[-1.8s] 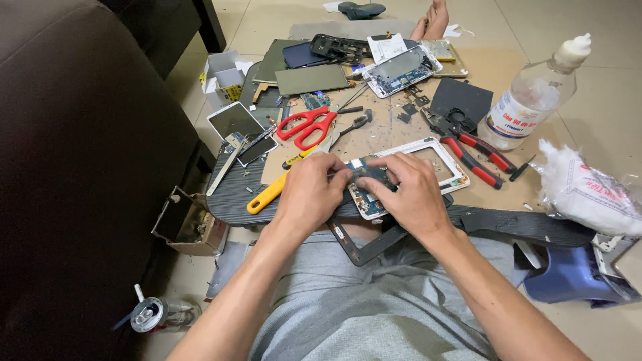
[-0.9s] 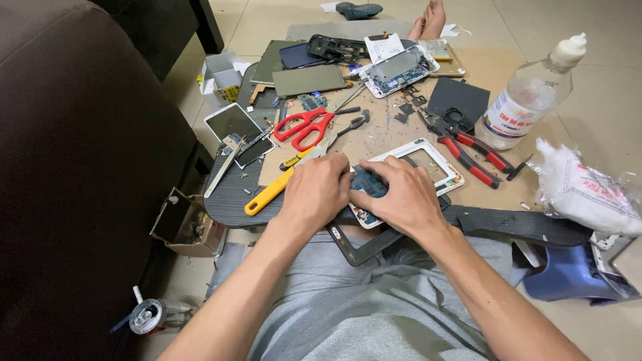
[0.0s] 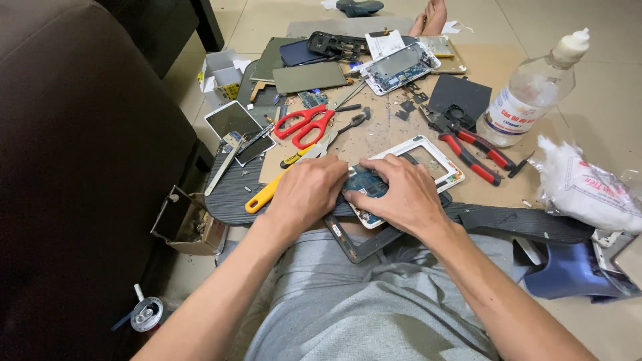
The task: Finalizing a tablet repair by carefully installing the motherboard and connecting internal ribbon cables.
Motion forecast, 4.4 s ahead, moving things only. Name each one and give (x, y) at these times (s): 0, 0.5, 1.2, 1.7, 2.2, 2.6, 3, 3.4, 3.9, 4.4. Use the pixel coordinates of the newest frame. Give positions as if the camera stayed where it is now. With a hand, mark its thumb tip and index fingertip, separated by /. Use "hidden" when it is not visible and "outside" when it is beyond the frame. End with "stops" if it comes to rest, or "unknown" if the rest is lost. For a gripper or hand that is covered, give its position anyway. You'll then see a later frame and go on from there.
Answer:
white tablet frame with blue motherboard: (403, 179) (403, 179) (395, 178) (393, 168) stops

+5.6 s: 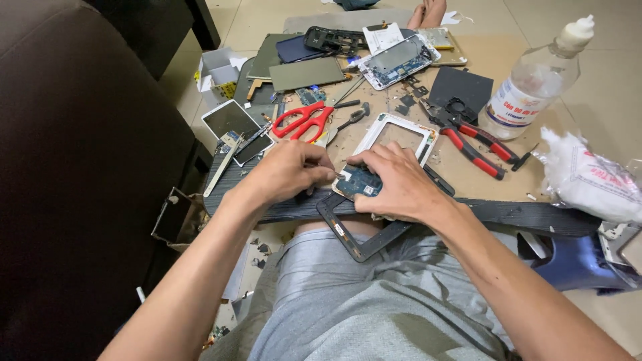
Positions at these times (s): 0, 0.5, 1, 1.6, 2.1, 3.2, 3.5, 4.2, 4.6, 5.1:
white tablet frame with blue motherboard: (386, 162) (384, 164) (382, 162) (383, 159) (384, 157) (384, 157) (383, 152) (379, 146) stops
left hand: (327, 177)/(330, 178) (330, 176)/(337, 176) (334, 181)/(339, 181) (338, 176)/(338, 175) (337, 176)/(333, 175) (342, 175)/(341, 175) (343, 176)/(343, 176) (348, 179)/(351, 182) (346, 174)/(348, 173) (351, 177)/(353, 174)
right hand: (357, 202)/(352, 164) (356, 203)/(351, 166) (358, 204)/(351, 167) (360, 201)/(352, 161) (456, 178)/(457, 182) (367, 174)/(386, 158) (355, 188)/(366, 154) (360, 188)/(366, 152) (360, 183)/(368, 164) (367, 177)/(370, 173)

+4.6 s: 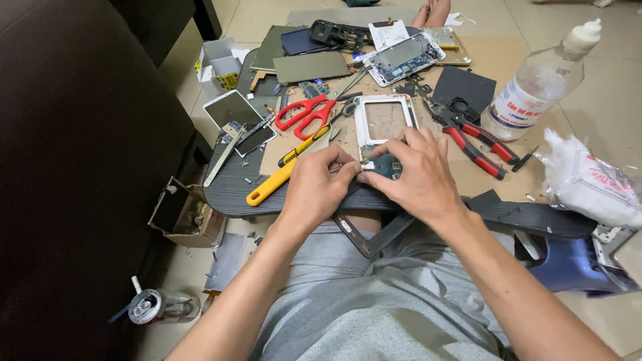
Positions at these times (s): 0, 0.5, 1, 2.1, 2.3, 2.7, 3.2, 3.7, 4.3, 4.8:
thin metal tweezers: (342, 169) (343, 171) (343, 168) (349, 162) (346, 161) (336, 155) hidden hidden hidden hidden

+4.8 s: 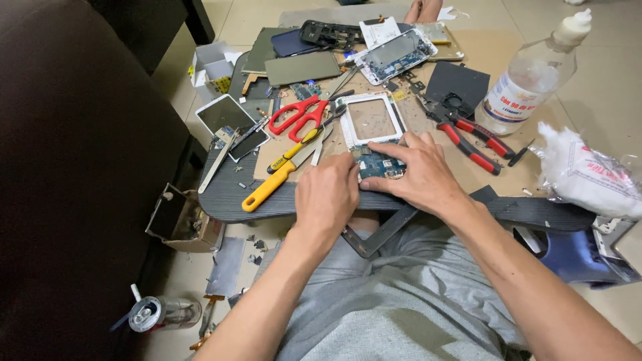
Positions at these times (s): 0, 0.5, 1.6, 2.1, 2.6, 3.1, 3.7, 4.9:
left hand: (354, 168)/(352, 173) (349, 175)/(347, 176) (339, 169)/(339, 170) (340, 169)/(340, 172) (336, 168)/(336, 172) (342, 172)/(344, 173) (338, 171)/(339, 171) (343, 174)/(341, 178)
right hand: (361, 183)/(370, 145) (362, 184)/(370, 145) (364, 183)/(369, 146) (361, 184)/(367, 145) (360, 181)/(369, 144) (351, 171)/(355, 168) (352, 172)/(353, 157) (349, 184)/(362, 142)

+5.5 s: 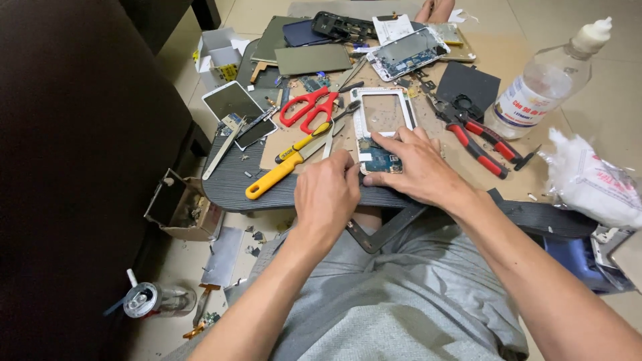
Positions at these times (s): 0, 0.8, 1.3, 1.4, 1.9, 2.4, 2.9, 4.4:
thin metal tweezers: hidden hidden (335, 173) (336, 179) (342, 181) hidden hidden (354, 170)
left hand: (352, 167)/(351, 173) (352, 171)/(351, 176) (340, 173)/(336, 174) (345, 182)/(338, 180) (349, 180)/(347, 181) (351, 173)/(352, 179) (349, 169)/(349, 176) (356, 174)/(354, 172)
right hand: (363, 181)/(373, 136) (365, 180)/(370, 140) (362, 180)/(371, 138) (362, 180)/(372, 137) (364, 179)/(371, 136) (362, 179)/(371, 137) (363, 179)/(371, 137) (402, 180)/(385, 150)

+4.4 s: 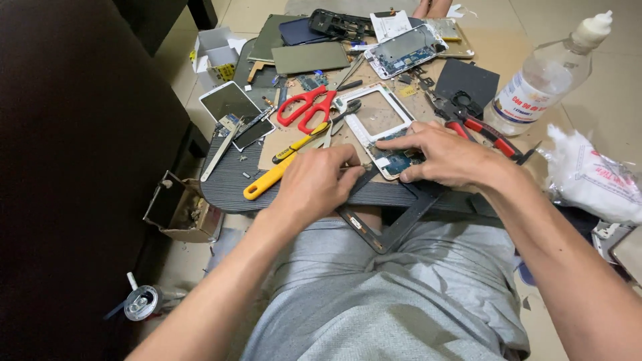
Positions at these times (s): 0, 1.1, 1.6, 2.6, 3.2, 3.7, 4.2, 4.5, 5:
thin metal tweezers: (353, 168) (359, 175) (373, 174) (358, 169) (354, 165) (347, 171) (341, 177) (349, 162) (367, 167)
left hand: (354, 172)/(353, 170) (365, 182)/(364, 185) (370, 175)/(376, 172) (369, 166)/(357, 186) (368, 158)/(358, 178) (344, 156)/(328, 157) (329, 144)/(320, 134) (342, 166)/(347, 158) (360, 168)/(358, 174)
right hand: (401, 178)/(384, 148) (390, 138)/(388, 135) (390, 138)/(387, 135) (388, 137)/(387, 134) (390, 136)/(390, 133) (389, 152)/(393, 145) (401, 138)/(400, 129) (398, 138)/(396, 131) (396, 138)/(395, 132)

